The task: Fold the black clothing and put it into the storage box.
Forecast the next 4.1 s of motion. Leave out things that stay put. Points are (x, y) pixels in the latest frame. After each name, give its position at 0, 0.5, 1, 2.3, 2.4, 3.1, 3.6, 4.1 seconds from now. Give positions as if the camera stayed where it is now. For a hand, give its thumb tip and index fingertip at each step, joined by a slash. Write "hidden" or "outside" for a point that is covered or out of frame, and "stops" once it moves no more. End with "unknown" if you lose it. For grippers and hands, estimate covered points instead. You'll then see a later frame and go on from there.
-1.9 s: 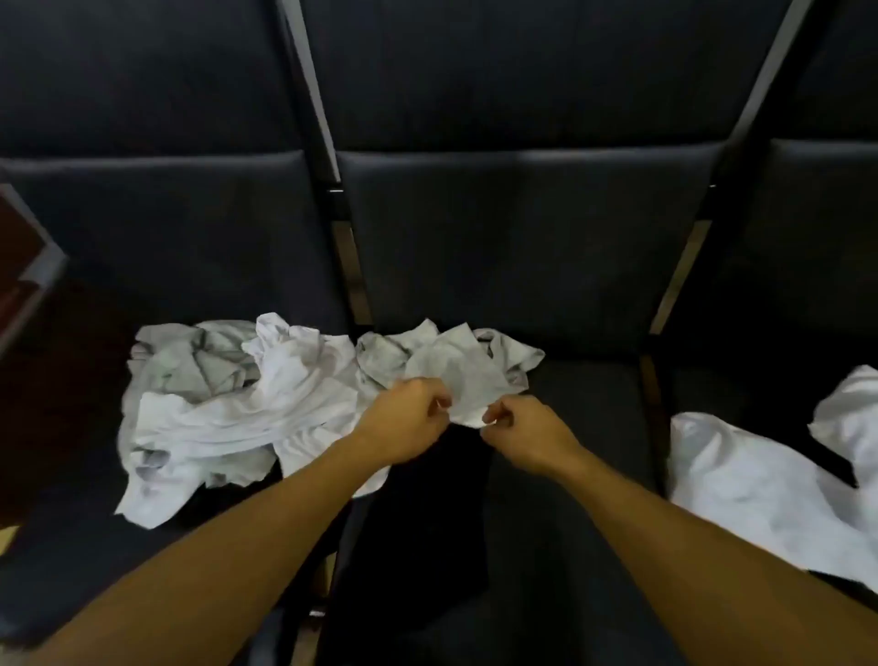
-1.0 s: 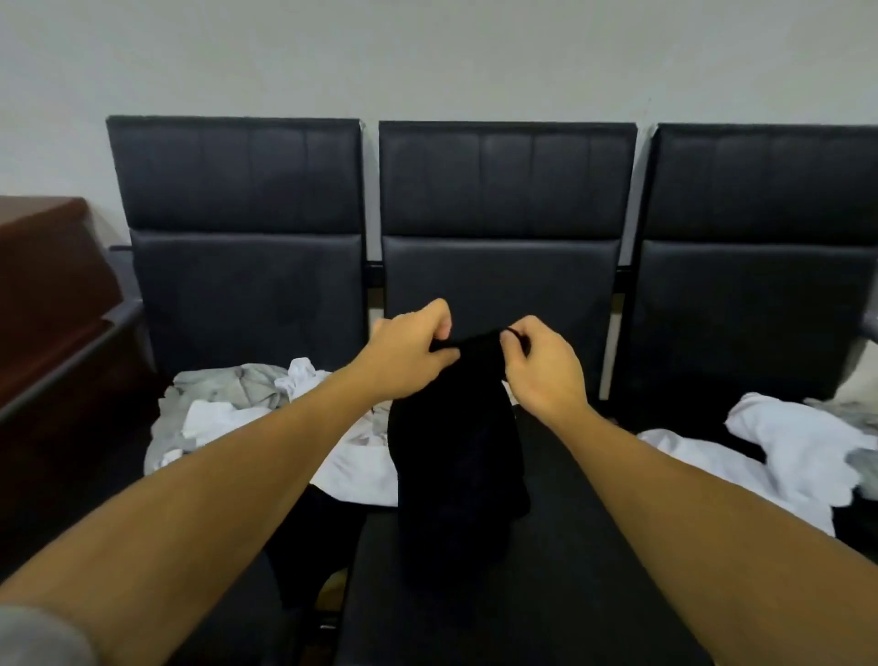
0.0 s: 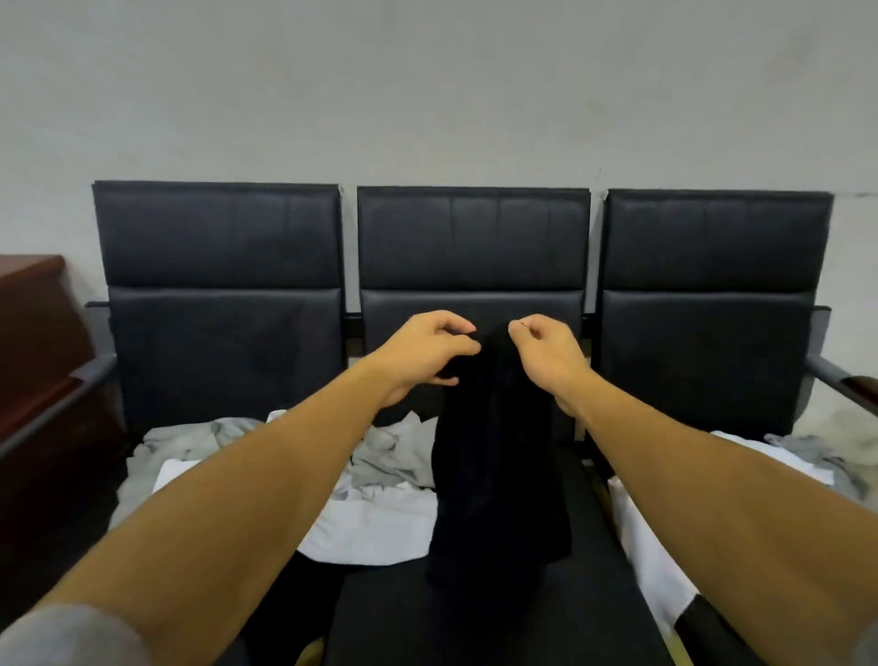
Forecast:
black sleeveless shirt: (497, 467) (460, 549) (536, 545) (563, 597) (563, 517) (511, 564) (496, 579) (497, 599)
left hand: (475, 347)/(477, 337) (371, 399)/(375, 402) (408, 517)/(402, 496) (492, 403)/(497, 396) (449, 341)/(454, 332) (387, 643)/(393, 621) outside/(425, 637) (454, 660)/(438, 621)
right hand: (514, 321)/(506, 337) (538, 383)/(554, 378) (669, 378)/(678, 392) (571, 397)/(558, 402) (621, 345)/(607, 343) outside outside/(595, 654) (575, 645)/(597, 642)

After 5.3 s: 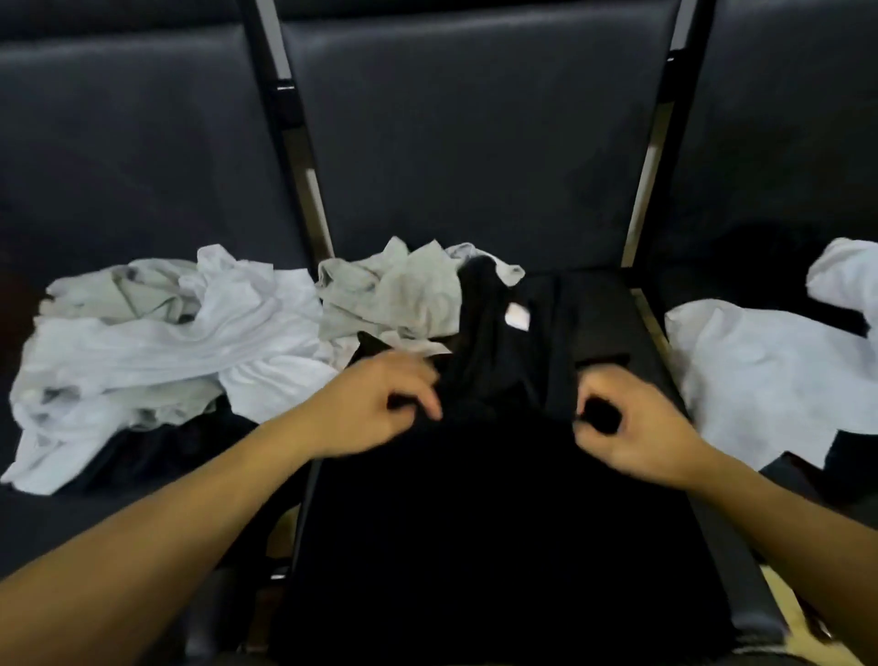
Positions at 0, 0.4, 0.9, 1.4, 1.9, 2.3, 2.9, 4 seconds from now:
black sleeveless shirt: (501, 481) (502, 506) (512, 497) (512, 500) (514, 502) (516, 510) (516, 507) (572, 470)
left hand: (408, 410)/(439, 407) (428, 455)/(432, 421) (480, 435)/(457, 393) (506, 441)/(449, 386) (483, 481)/(459, 453) (458, 516)/(437, 499) (401, 548)/(374, 558) (519, 499)/(511, 437)
right hand: (574, 420)/(578, 407) (577, 457)/(556, 430) (553, 450)/(549, 431) (552, 457)/(556, 408) (559, 471)/(578, 425) (590, 531)/(593, 462) (616, 565)/(641, 563) (566, 533)/(592, 495)

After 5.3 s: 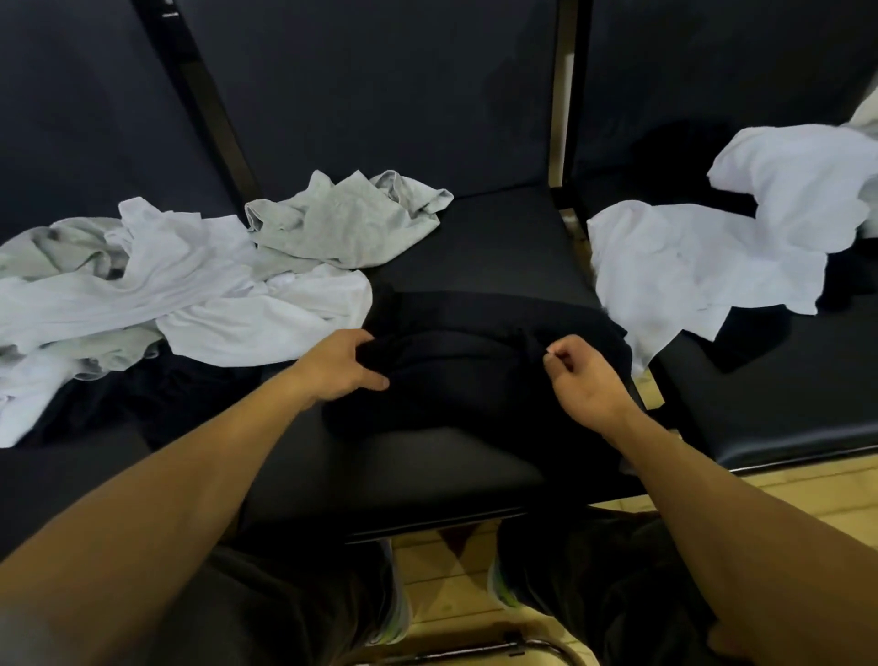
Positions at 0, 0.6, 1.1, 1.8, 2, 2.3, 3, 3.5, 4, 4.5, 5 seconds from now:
black sleeveless shirt: (473, 371) (436, 408) (447, 395) (458, 382) (455, 383) (461, 389) (387, 395) (375, 410) (427, 417) (430, 418) (415, 399)
left hand: (390, 390)/(386, 357) (327, 405)/(330, 395) (302, 391)/(307, 384) (438, 465)/(428, 377) (422, 489)/(428, 381) (480, 461)/(439, 374) (488, 475)/(427, 393) (479, 484)/(471, 454) (400, 423)/(366, 431) (375, 437)/(380, 370) (362, 418)/(367, 348)
right hand: (542, 354)/(546, 360) (552, 350)/(543, 345) (567, 302)/(569, 302) (514, 374)/(501, 331) (514, 376)/(500, 330) (534, 364)/(562, 311) (401, 326)/(389, 309) (389, 408)/(370, 386) (459, 396)/(483, 404) (466, 416)/(481, 348) (463, 394)/(442, 347)

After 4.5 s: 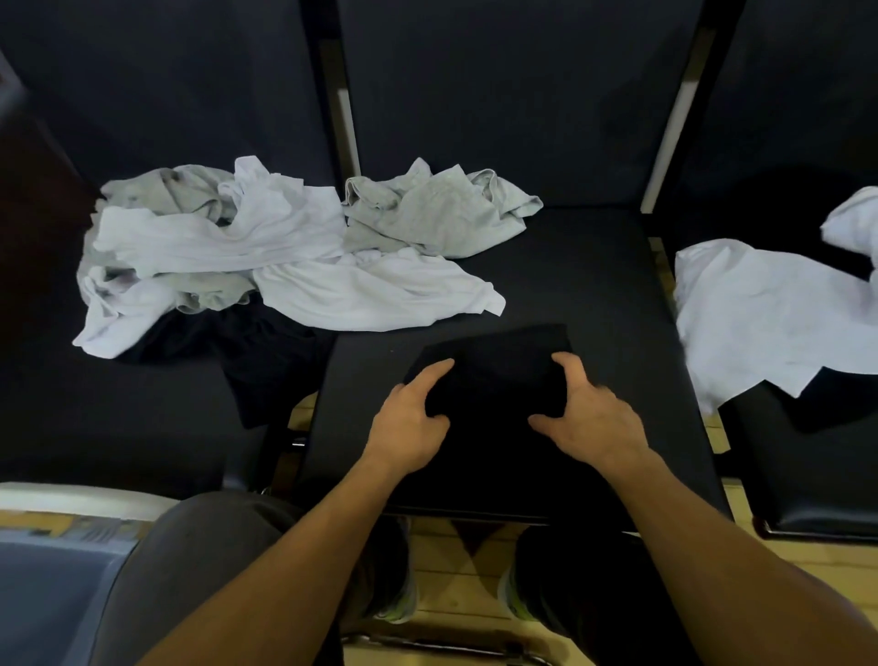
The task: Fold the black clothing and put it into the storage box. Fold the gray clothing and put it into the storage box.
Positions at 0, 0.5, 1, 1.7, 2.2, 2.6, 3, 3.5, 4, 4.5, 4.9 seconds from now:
black sleeveless shirt: (494, 412) (492, 390) (431, 346) outside outside outside (63, 635) (106, 629) (71, 654) (71, 654) hidden
left hand: (440, 419)/(455, 356) (440, 397)/(454, 332) (295, 414)/(302, 245) outside outside outside outside/(18, 662) outside/(62, 665) outside outside (116, 344)/(125, 352)
right hand: (529, 418)/(555, 355) (539, 395)/(527, 346) (516, 397)/(516, 233) (216, 361)/(128, 148) outside outside (99, 603)/(51, 593) (134, 592)/(97, 574) outside outside (122, 330)/(118, 359)

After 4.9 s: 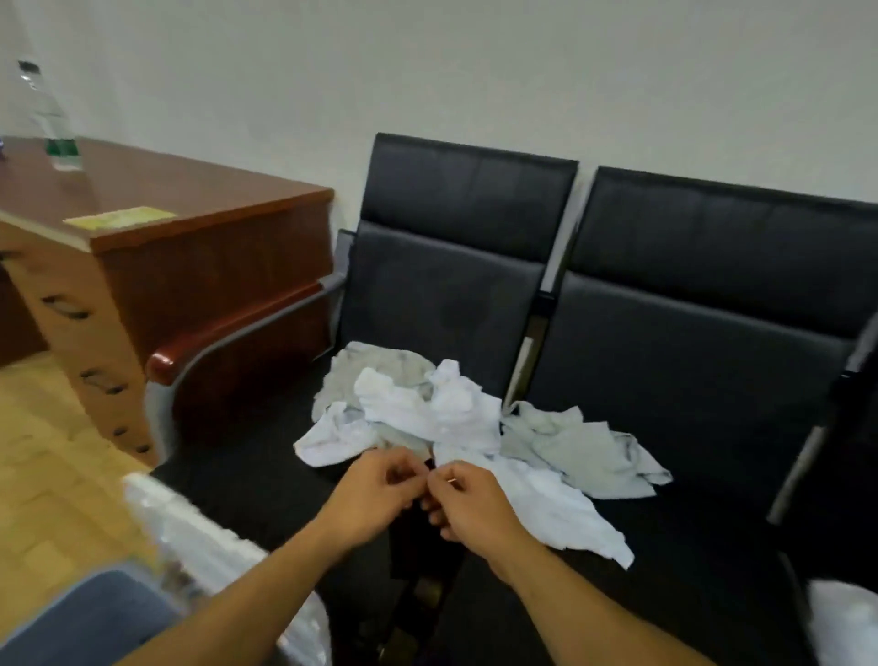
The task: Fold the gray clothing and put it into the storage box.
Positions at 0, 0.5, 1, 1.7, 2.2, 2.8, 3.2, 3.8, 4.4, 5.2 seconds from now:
gray sleeveless shirt: (583, 450) (581, 471) (583, 451) (678, 472) (657, 430) (651, 497) (699, 460) (658, 479) (619, 576) (594, 652)
left hand: (425, 482)/(430, 490) (544, 470)/(549, 455) (589, 421)/(595, 425) outside/(854, 316) (800, 410)/(732, 377) (633, 343)/(668, 344) outside (692, 282)/(690, 280) (528, 626)/(521, 617) (583, 611)/(558, 590)
right hand: (432, 475)/(422, 491) (574, 471)/(578, 445) (614, 424)/(613, 426) outside outside outside outside outside outside outside

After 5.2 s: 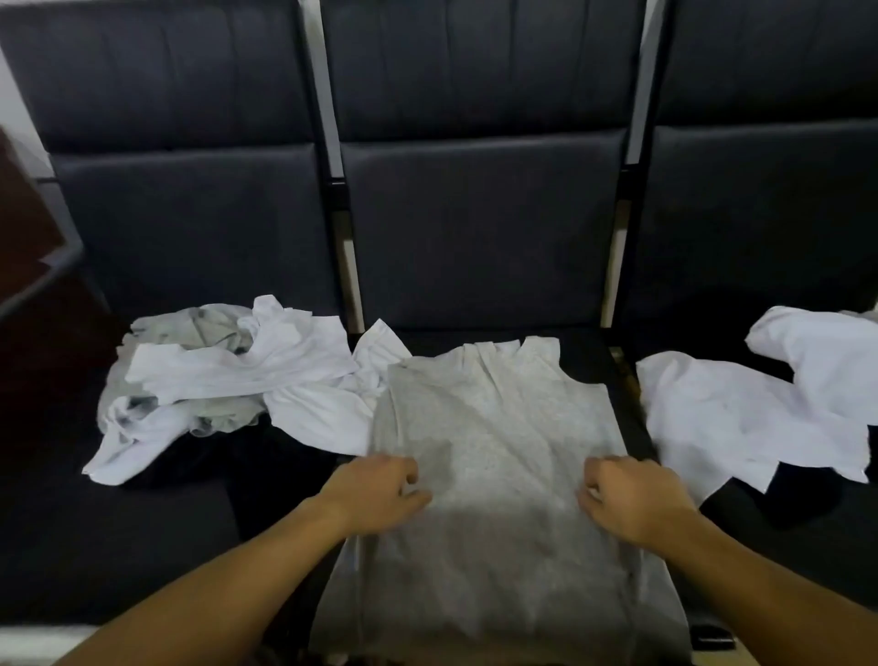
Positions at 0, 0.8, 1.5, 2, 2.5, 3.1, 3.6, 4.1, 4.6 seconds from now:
gray sleeveless shirt: (501, 494) (494, 464) (481, 374) (506, 491) (523, 485) (559, 503) (563, 506) (555, 493) (528, 539)
left hand: (432, 493)/(413, 483) (411, 365)/(408, 367) (355, 327)/(337, 326) (409, 528)/(384, 537) (438, 475)/(431, 490) (515, 426)/(527, 413) (471, 511)/(432, 475) (420, 433)/(435, 422) (363, 560)/(356, 582)
right hand: (573, 488)/(589, 486) (556, 389)/(568, 390) (681, 342)/(705, 346) (589, 551)/(566, 507) (484, 613)/(478, 554) (609, 532)/(585, 542) (662, 506)/(657, 518) (655, 496)/(658, 492) (637, 499)/(642, 498)

